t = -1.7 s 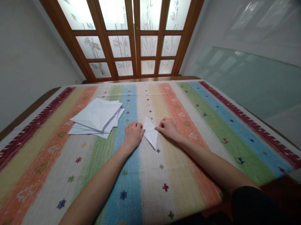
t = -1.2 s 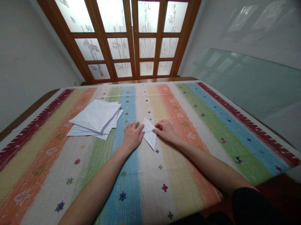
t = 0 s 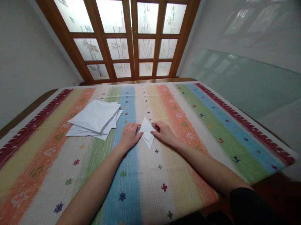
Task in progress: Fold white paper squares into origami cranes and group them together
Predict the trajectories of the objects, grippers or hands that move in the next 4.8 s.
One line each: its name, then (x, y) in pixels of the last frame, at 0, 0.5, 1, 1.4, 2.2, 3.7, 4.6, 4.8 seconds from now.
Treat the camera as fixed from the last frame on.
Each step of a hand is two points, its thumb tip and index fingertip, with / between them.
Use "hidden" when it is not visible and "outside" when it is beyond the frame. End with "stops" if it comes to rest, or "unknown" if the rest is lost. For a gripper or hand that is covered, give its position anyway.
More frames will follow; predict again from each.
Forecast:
left hand: (142, 132)/(141, 127) (140, 132)/(141, 133) (140, 135)/(139, 138) (148, 139)/(146, 137) (152, 146)/(153, 136) (138, 129)/(138, 131) (147, 134)/(149, 130) (151, 139)/(149, 132)
right hand: (152, 131)/(151, 126) (154, 131)/(152, 133) (153, 134)/(152, 137) (155, 137)/(151, 136) (159, 133)/(153, 129) (158, 135)/(155, 135) (156, 130)/(151, 129) (154, 134)/(152, 134)

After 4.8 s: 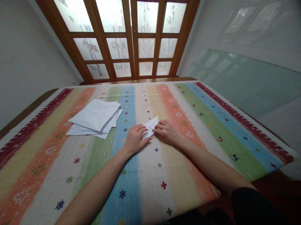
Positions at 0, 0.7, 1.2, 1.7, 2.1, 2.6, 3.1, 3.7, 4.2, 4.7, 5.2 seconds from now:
left hand: (151, 137)/(149, 131) (144, 134)/(142, 137) (139, 136)/(136, 137) (158, 153)/(153, 133) (160, 155)/(151, 134) (160, 153)/(151, 135) (161, 153)/(150, 135) (161, 153)/(150, 135) (161, 153)/(151, 136) (159, 154)/(147, 135) (157, 150)/(148, 138)
right hand: (154, 133)/(152, 133) (152, 130)/(153, 129) (152, 130)/(154, 130) (154, 129)/(152, 121) (158, 129)/(156, 119) (149, 127)/(145, 125) (151, 129)/(149, 131) (155, 129)/(150, 131) (145, 140)/(142, 126) (155, 141)/(152, 127) (153, 131)/(150, 124)

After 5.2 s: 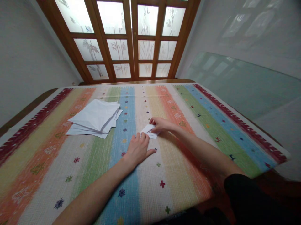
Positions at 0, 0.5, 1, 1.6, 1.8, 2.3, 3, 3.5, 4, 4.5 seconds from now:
left hand: (156, 150)/(147, 139) (144, 134)/(144, 128) (142, 134)/(146, 135) (146, 137)/(142, 140) (145, 136)/(141, 138) (143, 136)/(143, 127) (143, 136)/(141, 126) (144, 136)/(147, 133) (143, 138)/(144, 137) (158, 152)/(151, 138)
right hand: (153, 132)/(150, 125) (155, 129)/(152, 128) (152, 134)/(151, 136) (152, 134)/(154, 136) (152, 133)/(153, 133) (148, 138)/(145, 127) (148, 131)/(144, 128) (150, 130)/(148, 134) (151, 131)/(148, 133) (149, 134)/(149, 133)

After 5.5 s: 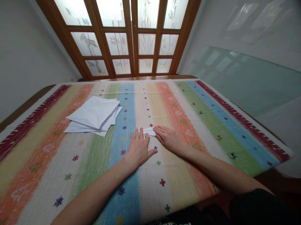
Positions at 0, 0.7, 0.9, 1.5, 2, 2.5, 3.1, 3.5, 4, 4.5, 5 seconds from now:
folded white origami paper: (149, 132) (153, 132) (150, 131) (145, 129) (145, 130) (145, 130) (143, 126) (145, 125) stops
left hand: (157, 150)/(147, 134) (152, 142)/(150, 133) (145, 132)/(139, 121) (144, 129)/(141, 125) (145, 128)/(139, 128) (145, 129)/(142, 130) (142, 129)/(141, 130) (144, 129)/(144, 130) stops
right hand: (155, 135)/(152, 130) (156, 130)/(154, 129) (153, 129)/(153, 128) (147, 130)/(150, 127) (148, 130)/(152, 129) (148, 129)/(151, 128) (147, 130)/(151, 129) (148, 130)/(150, 129) (149, 129)/(151, 128) stops

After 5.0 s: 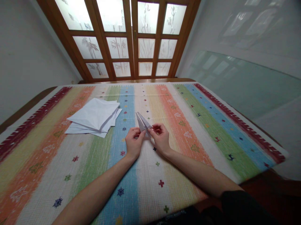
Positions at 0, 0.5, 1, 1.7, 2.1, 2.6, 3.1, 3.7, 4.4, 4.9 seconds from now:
folded white origami paper: (143, 125) (143, 125) (142, 124) (139, 129) (140, 130) (141, 131) (147, 136) (144, 128) (145, 133) (147, 132)
left hand: (144, 131)/(144, 133) (143, 131)/(144, 132) (141, 131)/(142, 136) (143, 131)/(141, 128) (146, 133)/(147, 130) (142, 129)/(143, 128) (138, 125)/(133, 118) (146, 129)/(144, 129) (144, 129)/(143, 129) (146, 134)/(144, 129)
right hand: (149, 129)/(151, 127) (148, 131)/(147, 132) (145, 136)/(139, 130) (148, 135)/(143, 130) (147, 133)/(144, 133) (144, 132)/(146, 131) (150, 134)/(151, 136) (147, 131)/(152, 126) (148, 130)/(147, 130) (149, 132)/(149, 130)

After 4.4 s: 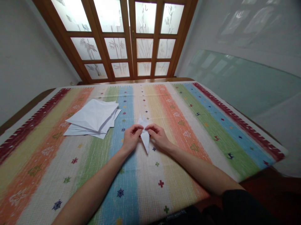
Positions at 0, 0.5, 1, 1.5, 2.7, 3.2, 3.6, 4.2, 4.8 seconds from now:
folded white origami paper: (144, 134) (146, 133) (146, 135) (145, 134) (142, 127) (146, 126) stops
left hand: (143, 130)/(142, 129) (145, 135)/(143, 130) (145, 131)/(141, 134) (143, 130)/(139, 131) (143, 132)/(139, 130) (147, 134)/(144, 132) (142, 130)/(138, 126) (148, 135)/(144, 132) (143, 131)/(141, 130)
right hand: (147, 130)/(147, 130) (148, 132)/(148, 130) (146, 130)/(149, 132) (146, 131)/(148, 127) (145, 135)/(146, 137) (146, 131)/(151, 125) (146, 132)/(149, 130) (144, 136)/(148, 134) (147, 132)/(151, 130)

